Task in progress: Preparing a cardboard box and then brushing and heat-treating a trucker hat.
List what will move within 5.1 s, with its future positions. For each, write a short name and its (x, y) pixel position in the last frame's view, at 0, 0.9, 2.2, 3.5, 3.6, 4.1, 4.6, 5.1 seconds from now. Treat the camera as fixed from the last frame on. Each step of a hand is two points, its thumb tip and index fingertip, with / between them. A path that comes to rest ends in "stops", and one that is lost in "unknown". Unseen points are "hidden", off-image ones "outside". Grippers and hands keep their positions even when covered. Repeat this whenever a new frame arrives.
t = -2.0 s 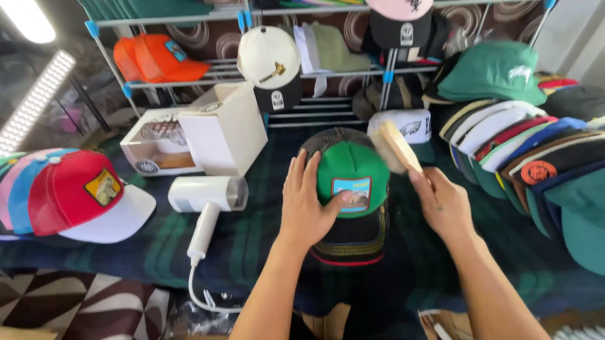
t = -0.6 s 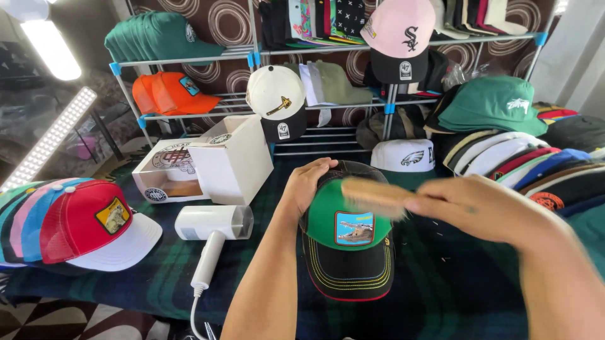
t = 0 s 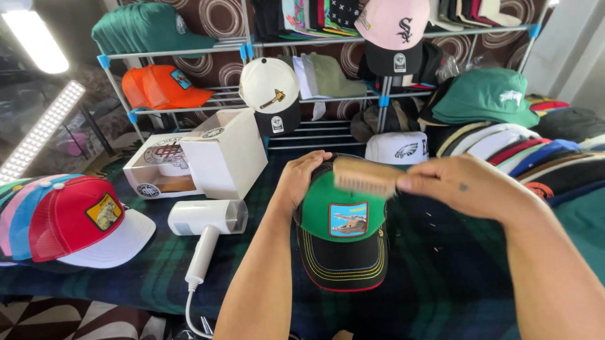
wooden hat brush: (369, 177) (420, 212) (384, 193) (286, 206) (326, 226) (329, 253) (351, 258) (364, 248)
left hand: (318, 159)/(332, 156) (318, 157)/(331, 153) (302, 187)/(316, 200) (283, 226)/(268, 205) (320, 256)/(309, 226) (310, 262)/(297, 254) (330, 269)/(312, 271) (351, 266)/(328, 268)
right hand: (402, 182)/(411, 197) (437, 235)/(442, 238) (393, 238)/(397, 219) (347, 155)/(343, 158) (346, 152)/(341, 154) (347, 161)/(342, 159) (339, 152)/(337, 150) (335, 151)/(345, 151)

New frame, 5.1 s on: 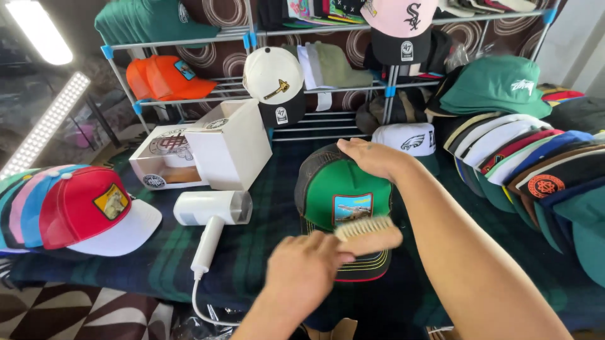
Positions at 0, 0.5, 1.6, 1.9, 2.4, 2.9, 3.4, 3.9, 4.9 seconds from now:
wooden hat brush: (367, 236) (384, 245) (288, 198) (332, 159) (320, 153) (338, 149) (303, 152) (271, 156) hidden
left hand: (354, 254)/(331, 255) (371, 260)/(349, 258) (284, 221)/(281, 217) (326, 190)/(315, 161) (309, 179)/(304, 158) (323, 164)/(320, 149) (291, 165)/(288, 156) (276, 169)/(270, 169) (371, 199)/(368, 180)
right hand: (338, 140)/(349, 141) (338, 141)/(341, 138) (359, 150)/(345, 145) (356, 146)/(346, 145) (356, 147)/(345, 147) (349, 147)/(351, 153) (352, 146)/(349, 147) (339, 143)/(343, 130) (358, 151)/(358, 159)

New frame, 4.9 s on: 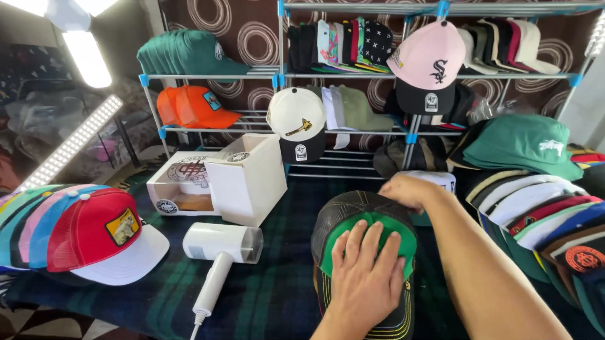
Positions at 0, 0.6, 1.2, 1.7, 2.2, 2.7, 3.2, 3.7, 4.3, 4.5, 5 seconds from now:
wooden hat brush: hidden (353, 191) (386, 192) (429, 206) (427, 249) (421, 227) (423, 270) (425, 236) (400, 201) (389, 185) hidden
green and black trucker hat with crocodile patch: (364, 259) (368, 267) (373, 270) stops
left hand: (400, 259)/(397, 237) (399, 235)/(387, 245) (398, 241)/(359, 221) stops
right hand: (381, 198)/(379, 207) (374, 190)/(380, 200) (417, 200)/(408, 195) (450, 235)/(443, 215) (440, 284)/(438, 265) (438, 249)/(429, 238) (434, 290)/(423, 280) (444, 257)/(436, 244) (423, 212)/(417, 209) (425, 197)/(413, 187) (419, 229)/(413, 232)

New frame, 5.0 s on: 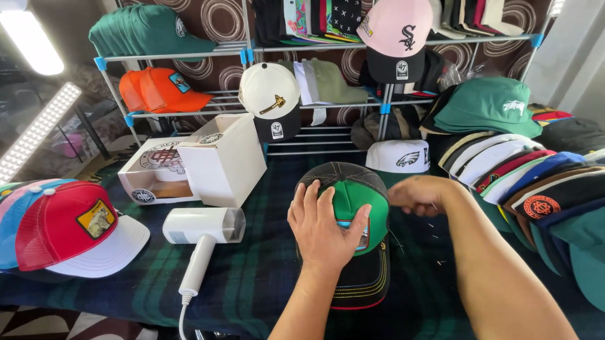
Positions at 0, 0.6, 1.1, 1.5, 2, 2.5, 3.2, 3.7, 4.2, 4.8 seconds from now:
wooden hat brush: hidden hidden (378, 169) (401, 188) (393, 183) (367, 150) (292, 188) (359, 154) (341, 156) (327, 156)
green and black trucker hat with crocodile patch: (348, 233) (348, 233) (350, 235) (350, 233) (348, 234) (334, 225) (347, 224) (348, 229) (345, 227) (341, 225)
left hand: (369, 207)/(332, 190) (371, 209)/(333, 190) (370, 210)/(333, 191) (366, 209)/(332, 192) (366, 210)/(331, 192) (387, 184)/(364, 170) (292, 181)/(286, 195) (343, 160)/(344, 157) (314, 158)/(318, 155) (302, 182)/(299, 165)
right hand: (392, 195)/(387, 199) (393, 193)/(391, 196) (408, 189)/(397, 181) (417, 218)/(412, 203) (407, 205)/(396, 199) (368, 221)/(382, 192) (351, 217)/(350, 202) (353, 220)/(352, 204) (353, 215)/(351, 200) (348, 207)/(342, 186)

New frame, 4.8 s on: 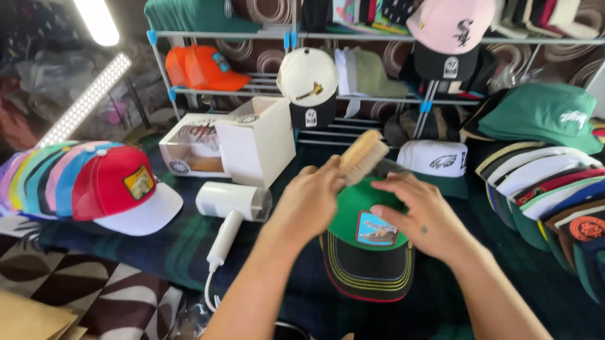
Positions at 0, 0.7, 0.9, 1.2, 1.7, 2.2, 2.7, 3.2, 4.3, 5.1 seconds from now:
wooden hat brush: (361, 159) (321, 193) (306, 225) (361, 166) (371, 175) (368, 158) (331, 156) (342, 159) (365, 153) (328, 169)
left hand: (333, 182)/(331, 164) (320, 223)/(307, 200) (302, 245)/(297, 228) (349, 193)/(344, 167) (338, 205)/(343, 179) (336, 174)/(338, 159) (312, 170)/(316, 169) (317, 168)/(319, 167) (346, 156)/(337, 168) (300, 187)/(304, 181)

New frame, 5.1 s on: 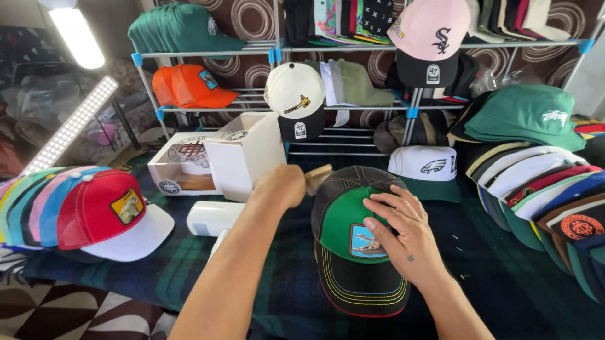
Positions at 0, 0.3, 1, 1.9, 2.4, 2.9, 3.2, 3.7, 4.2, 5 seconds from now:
wooden hat brush: (318, 178) (296, 204) (313, 193) (368, 191) (416, 205) (427, 195) (433, 216) (404, 258) (336, 278) (445, 260)
left hand: (291, 198)/(295, 191) (269, 224)/(275, 219) (306, 233)/(294, 209) (374, 234)/(365, 240) (364, 226)/(345, 216) (355, 190)/(355, 179) (349, 188)/(354, 177) (311, 238)/(306, 220) (295, 297)/(333, 287) (329, 287)/(335, 290)
right hand: (370, 225)/(365, 205) (369, 225)/(365, 205) (370, 225)/(367, 205) (403, 239)/(396, 200) (412, 207)/(423, 218) (448, 223)/(437, 225) (443, 241)/(434, 238) (440, 292)/(434, 278) (368, 303)/(371, 291) (469, 292)/(465, 283)

